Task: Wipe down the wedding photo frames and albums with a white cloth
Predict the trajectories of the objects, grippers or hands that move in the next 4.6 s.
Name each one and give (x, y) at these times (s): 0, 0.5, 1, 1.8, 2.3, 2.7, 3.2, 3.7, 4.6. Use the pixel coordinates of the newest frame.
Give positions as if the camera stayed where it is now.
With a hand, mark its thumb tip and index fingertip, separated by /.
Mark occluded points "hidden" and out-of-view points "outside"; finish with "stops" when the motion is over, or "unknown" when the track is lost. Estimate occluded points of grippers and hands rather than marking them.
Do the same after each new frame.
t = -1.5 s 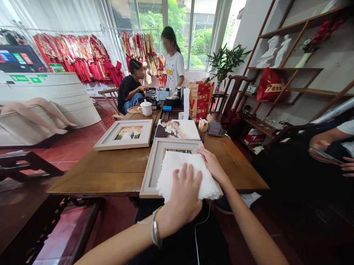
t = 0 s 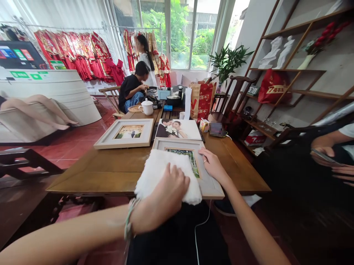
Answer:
white cloth: (167, 177) (159, 147) (162, 150) (164, 145) (164, 147) (168, 188) (166, 150) (160, 157) (169, 146)
left hand: (180, 191)/(185, 181) (164, 160)/(173, 146) (171, 164)/(181, 152) (169, 157)/(172, 141) (170, 155)/(173, 145) (168, 209)/(180, 179) (170, 164)/(172, 146) (164, 173)/(173, 153) (176, 161)/(180, 142)

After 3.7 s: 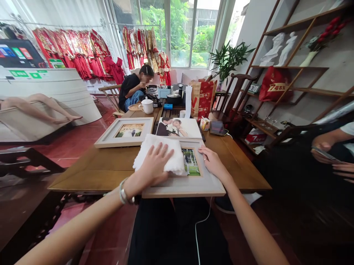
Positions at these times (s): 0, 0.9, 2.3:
white cloth: (160, 155) (169, 145) (192, 172)
left hand: (164, 171)/(173, 151) (177, 159)/(180, 140) (204, 194)/(205, 167)

